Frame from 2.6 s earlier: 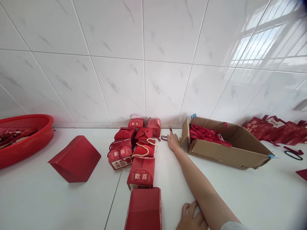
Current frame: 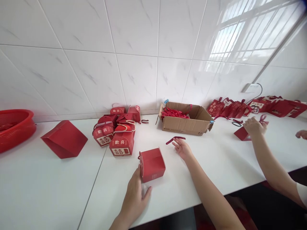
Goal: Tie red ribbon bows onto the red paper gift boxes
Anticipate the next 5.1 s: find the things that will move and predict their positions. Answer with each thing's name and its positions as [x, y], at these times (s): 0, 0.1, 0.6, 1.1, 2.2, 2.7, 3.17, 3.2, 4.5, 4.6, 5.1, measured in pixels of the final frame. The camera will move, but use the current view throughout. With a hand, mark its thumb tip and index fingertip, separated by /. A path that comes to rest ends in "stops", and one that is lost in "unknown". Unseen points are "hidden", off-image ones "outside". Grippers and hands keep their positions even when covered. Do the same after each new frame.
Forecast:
red paper strip: [175, 139] [172, 138] [171, 144] [169, 145] [170, 146] [170, 139] [171, 142] stops
printed red gift box with red cord: [152, 164] [151, 165] [152, 165] [152, 165] [152, 165] [152, 165] [152, 165] [152, 165] [152, 165] [152, 165] [147, 171]
printed red gift box with gold cord: [122, 142] [122, 142] [120, 143] [129, 140] stops
plain red tapered gift box: [65, 139] [65, 139] [65, 139] [65, 139] [66, 156] [101, 151] stops
left hand: [148, 185]/[142, 165] [147, 187]/[141, 165] [121, 156]/[108, 144] [129, 149]/[120, 135] [70, 160]/[63, 156] [107, 169]/[74, 163] [114, 197]/[104, 186] [114, 197]/[106, 186] [112, 196]/[110, 189] stops
right hand: [176, 137]/[174, 136] [175, 139]/[174, 136] [172, 141]/[173, 139] [171, 141]/[171, 140] [171, 143]/[172, 141] [173, 142]/[171, 140] [168, 150]/[166, 147] [166, 151]/[165, 148] [158, 155]/[158, 155] [159, 162]/[154, 152] [160, 182]/[151, 152]

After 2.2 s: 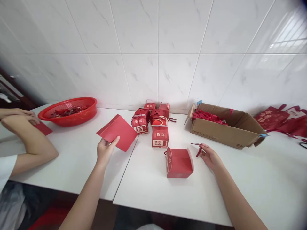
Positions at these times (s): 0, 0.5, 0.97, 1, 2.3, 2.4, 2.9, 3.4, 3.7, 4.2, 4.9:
red paper strip: [199, 149] [200, 142] [201, 145] stops
printed red gift box with red cord: [179, 163] [179, 163] [179, 163] [179, 163] [179, 163] [179, 163] [175, 165] [178, 129] stops
plain red tapered gift box: [118, 133] [138, 136] stops
left hand: [120, 136]/[115, 133] [142, 152]/[121, 140] [144, 176]/[138, 164] [144, 176]/[139, 165] [143, 174]/[141, 168] [143, 174]/[142, 169] [143, 174]/[142, 169] [144, 174]/[142, 168] [144, 174]/[142, 168] [146, 174]/[145, 169] [231, 121]/[230, 122]
right hand: [202, 146]/[202, 144] [204, 146]/[201, 143] [197, 152]/[195, 149] [195, 153]/[194, 149] [187, 154]/[186, 154] [187, 161]/[183, 150] [186, 181]/[179, 149] [186, 150]/[198, 135] [215, 128]/[223, 118] [219, 141]/[217, 140] [217, 140]/[215, 138]

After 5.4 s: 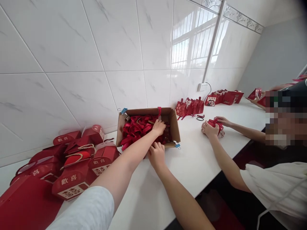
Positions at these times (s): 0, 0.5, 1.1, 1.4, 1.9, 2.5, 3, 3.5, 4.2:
open cardboard box: [148, 128] [148, 127] [149, 129] [141, 133] stops
gold paper strip: [158, 128] [164, 129] [46, 212] [39, 211] [26, 211] [36, 187] [8, 229] outside outside
left hand: [169, 128]/[167, 126] [168, 129]/[168, 131] [76, 184]/[85, 180] [56, 190]/[70, 187] [46, 202]/[45, 219] [44, 195]/[47, 194] [29, 197]/[37, 207] [28, 203]/[33, 212] [26, 200]/[26, 214]
right hand: [149, 147]/[147, 148] [150, 147]/[147, 147] [151, 142]/[150, 130] [126, 140]/[126, 132] [53, 202]/[14, 211] [59, 181]/[48, 184] [42, 200]/[38, 199] [33, 209]/[25, 206] [29, 206]/[40, 202]

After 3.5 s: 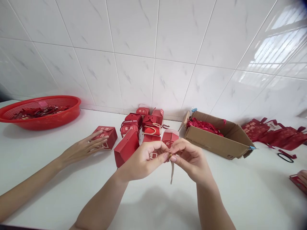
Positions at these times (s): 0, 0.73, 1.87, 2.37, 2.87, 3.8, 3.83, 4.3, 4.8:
open cardboard box: [217, 135] [217, 135] [217, 135] [219, 131] [218, 133] [218, 131] stops
bunch of red ribbons: [204, 127] [204, 127] [204, 127] [204, 127] [211, 133] [221, 118] [222, 115] [227, 77] [229, 122]
gold paper strip: [172, 171] [165, 167] [220, 148] hidden hidden hidden hidden hidden hidden
plain red tapered gift box: [127, 147] [127, 147] hidden [178, 186] [192, 189] stops
left hand: [170, 153]/[171, 161] [165, 149]/[161, 157] unknown
right hand: [172, 159]/[172, 155] [166, 154]/[168, 154] [239, 145]/[237, 146] [213, 150]/[210, 151] [209, 154]/[207, 155] [211, 153]/[207, 154] [211, 153]/[207, 154] [209, 152]/[206, 154] outside

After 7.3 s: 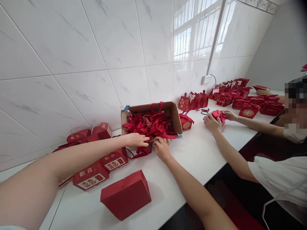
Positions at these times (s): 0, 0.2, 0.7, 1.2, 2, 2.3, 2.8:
bunch of red ribbons: [149, 127] [146, 127] [146, 120] stops
plain red tapered gift box: [126, 195] [126, 195] [126, 195] [126, 195] [121, 203] [111, 208] [104, 207]
left hand: [139, 142]/[147, 145] [143, 127]/[146, 124] [149, 116]/[140, 107] [104, 183]/[106, 174] [100, 201]/[100, 193] [98, 202]/[101, 195] [95, 192]/[97, 191]
right hand: [155, 144]/[153, 145] [154, 143]/[153, 145] [156, 143]/[155, 145] [156, 143]/[157, 144] [130, 198]/[132, 198] [117, 196]/[118, 195] [107, 200]/[112, 200]

